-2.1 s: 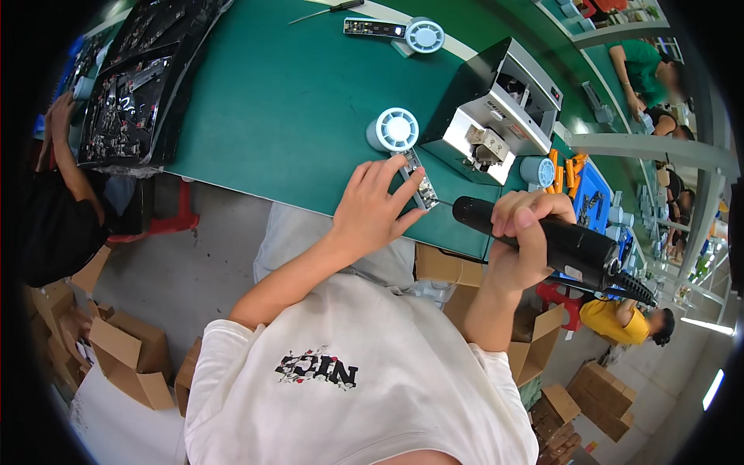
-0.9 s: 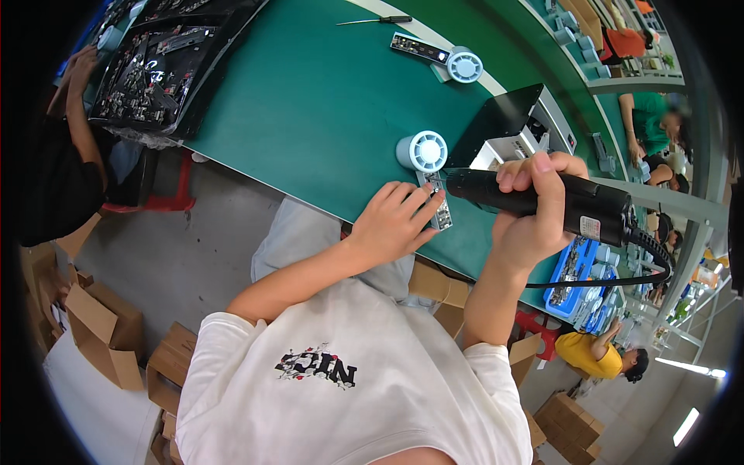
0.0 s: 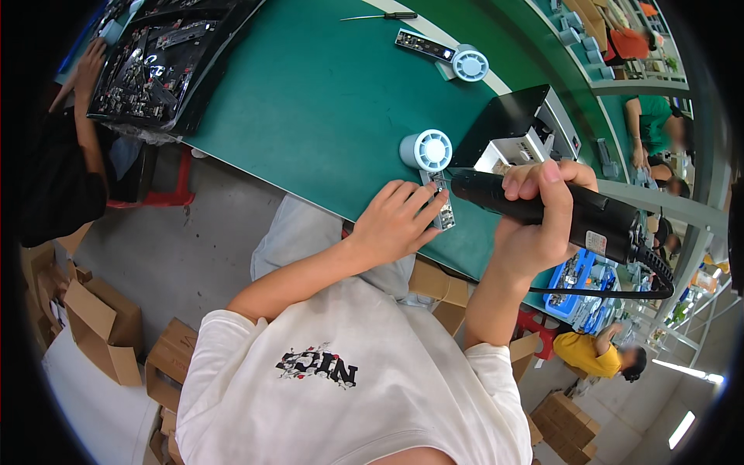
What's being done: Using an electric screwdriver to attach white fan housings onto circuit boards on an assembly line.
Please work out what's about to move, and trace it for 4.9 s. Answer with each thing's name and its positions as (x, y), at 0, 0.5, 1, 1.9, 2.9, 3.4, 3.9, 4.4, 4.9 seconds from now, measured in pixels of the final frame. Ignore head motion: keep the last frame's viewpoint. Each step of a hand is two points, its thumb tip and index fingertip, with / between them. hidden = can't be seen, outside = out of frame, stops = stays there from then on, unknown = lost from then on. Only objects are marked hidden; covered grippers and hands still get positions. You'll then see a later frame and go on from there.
black electric screwdriver: (546, 209) (545, 210) (544, 209) (537, 215) (551, 226) (529, 290) (500, 292) stops
pale blue handheld fan with circuit board: (433, 174) (433, 173) (433, 174) (433, 174) (432, 171) (429, 174) (426, 170) (558, 62) (559, 22)
right hand: (544, 162)/(557, 169) (542, 165)/(556, 172) (540, 165)/(556, 172) (526, 176)/(540, 179) (534, 206)/(546, 191) (576, 286)/(534, 251) (532, 276)/(492, 270) stops

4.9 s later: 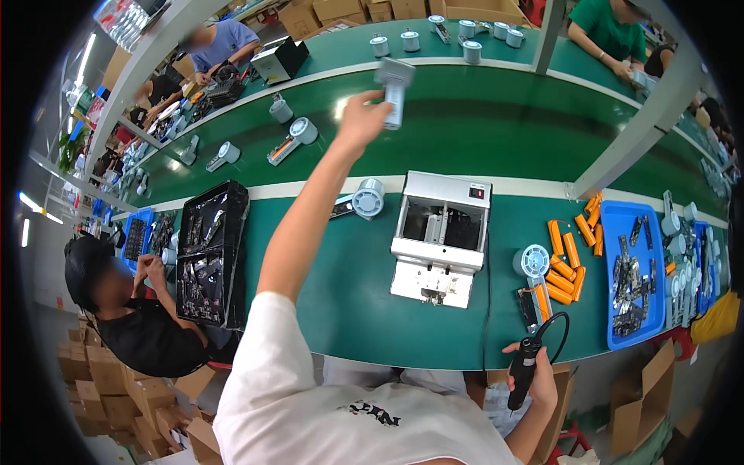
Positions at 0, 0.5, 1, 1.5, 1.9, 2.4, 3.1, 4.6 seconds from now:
black electric screwdriver: (523, 372) (520, 373) (523, 371) (522, 370) (523, 371) (532, 373) (467, 307) (437, 295)
pale blue handheld fan with circuit board: (394, 88) (442, 118) stops
pale blue handheld fan with circuit board: (295, 137) (295, 137) (300, 140) (360, 307) (367, 318) (370, 316) (372, 312) (374, 307)
left hand: (395, 110)/(392, 102) (396, 117)/(401, 85) (290, 151)/(288, 147) (366, 322)/(356, 321) (374, 358)/(369, 338) (373, 366)/(375, 335) (369, 364)/(378, 344) (371, 339)/(385, 332)
right hand: (549, 343)/(509, 352) (547, 346)/(507, 353) (547, 337)/(512, 345) (551, 334)/(511, 344) (554, 336)/(515, 345) (577, 346)/(524, 346) (567, 343)/(456, 251) (518, 333)/(429, 249)

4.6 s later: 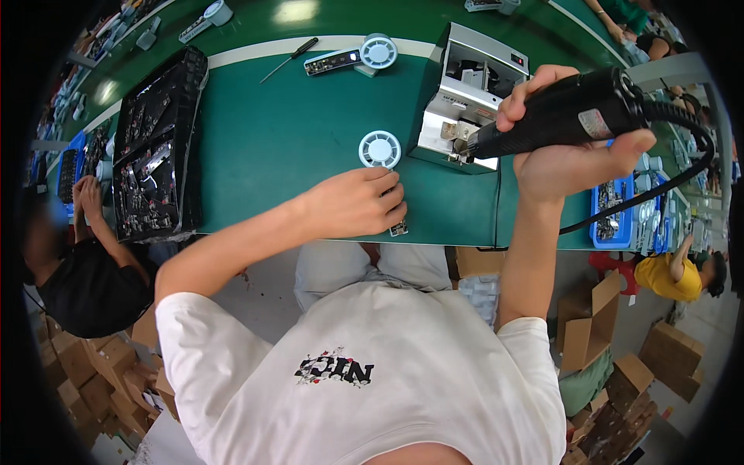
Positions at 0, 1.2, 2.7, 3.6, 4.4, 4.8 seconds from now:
black electric screwdriver: (556, 116) (498, 154) (582, 145) (506, 224) (481, 236) (472, 244)
left hand: (377, 210)/(395, 201) (418, 240)/(411, 202) (411, 216)/(412, 195) (413, 209)/(411, 188) stops
right hand: (660, 146)/(530, 76) (646, 209)/(484, 101) (694, 225)/(592, 92) (613, 315)/(508, 193) (575, 327)/(468, 213) (538, 323)/(455, 237)

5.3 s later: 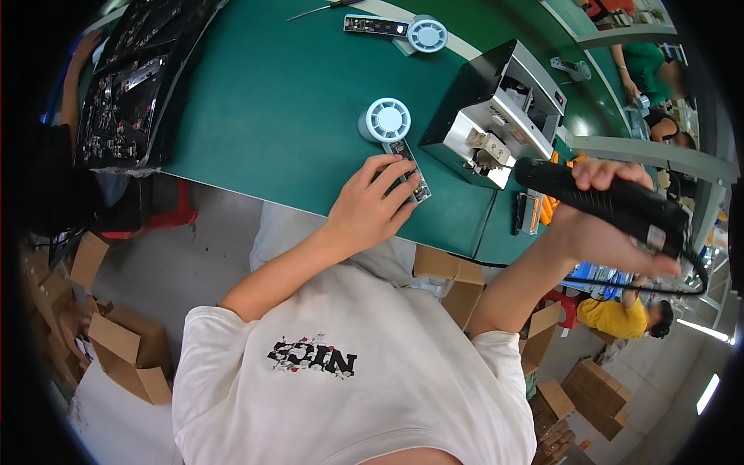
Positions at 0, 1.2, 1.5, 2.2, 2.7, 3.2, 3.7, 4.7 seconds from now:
black electric screwdriver: (602, 203) (541, 228) (536, 225) (601, 216) (565, 191) (510, 147) (495, 155) (640, 241)
pale blue handheld fan with circuit board: (394, 143) (394, 143) (392, 143) (395, 143) (396, 143) (401, 145) (398, 144) (530, 9)
left hand: (410, 203)/(417, 182) (408, 203)/(416, 182) (407, 202)/(414, 181) (407, 203)/(415, 185) (409, 202)/(414, 184) (411, 205)/(415, 185) (409, 204)/(414, 184) (472, 1)/outside
right hand: (666, 289)/(626, 170) (613, 303)/(556, 194) (602, 309)/(543, 197) (661, 295)/(629, 182) (656, 271)/(584, 144) (625, 236)/(513, 94) (598, 257)/(482, 107) (666, 309)/(670, 248)

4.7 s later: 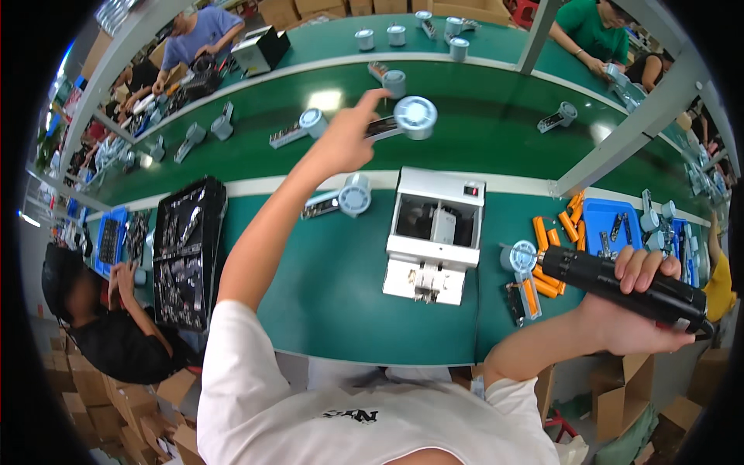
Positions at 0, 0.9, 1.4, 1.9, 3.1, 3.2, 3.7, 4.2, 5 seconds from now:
black electric screwdriver: (622, 287) (620, 313) (556, 352) (524, 332) (466, 277) (460, 290) (387, 316) (382, 320) (481, 297)
pale blue handheld fan with circuit board: (401, 121) (463, 134) stops
pale blue handheld fan with circuit board: (389, 80) (363, 74) (363, 315) (365, 307) (370, 303) stops
left hand: (370, 143)/(389, 101) (356, 93)/(347, 67) (338, 308)/(367, 313) (374, 368)/(372, 339) (375, 356)/(373, 327) (376, 356)/(374, 327) (377, 358)/(373, 328) (376, 358)/(371, 328) (389, 354)/(379, 326)
right hand: (690, 344)/(667, 269) (686, 368)/(657, 290) (659, 402)/(586, 317) (644, 378)/(539, 291) (583, 303)/(451, 241) (574, 313)/(446, 254) (492, 364)/(368, 280) (480, 380)/(356, 292) (611, 352)/(461, 257)

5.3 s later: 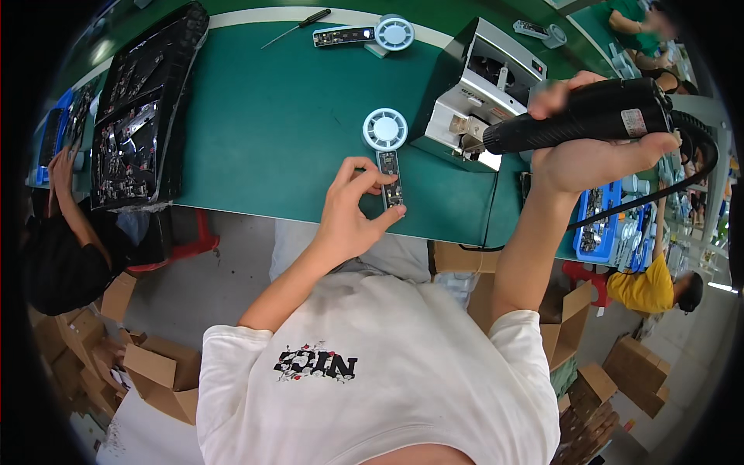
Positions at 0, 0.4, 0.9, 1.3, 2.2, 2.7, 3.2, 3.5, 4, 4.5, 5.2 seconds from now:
black electric screwdriver: (578, 119) (553, 228) (493, 250) (473, 249) (602, 157) (555, 208) (509, 241) (507, 244) (499, 255) (487, 275) (474, 269)
left hand: (399, 209)/(392, 181) (396, 203)/(388, 180) (398, 203)/(388, 173) (398, 203)/(388, 174) (404, 203)/(384, 159) stops
right hand: (675, 175)/(573, 82) (651, 314)/(571, 187) (600, 356)/(499, 211) (570, 354)/(466, 210) (691, 243)/(611, 114) (648, 291)/(566, 170) (602, 336)/(514, 212) (598, 345)/(510, 213) (572, 353)/(492, 228) (536, 365)/(472, 261) (504, 324)/(466, 268)

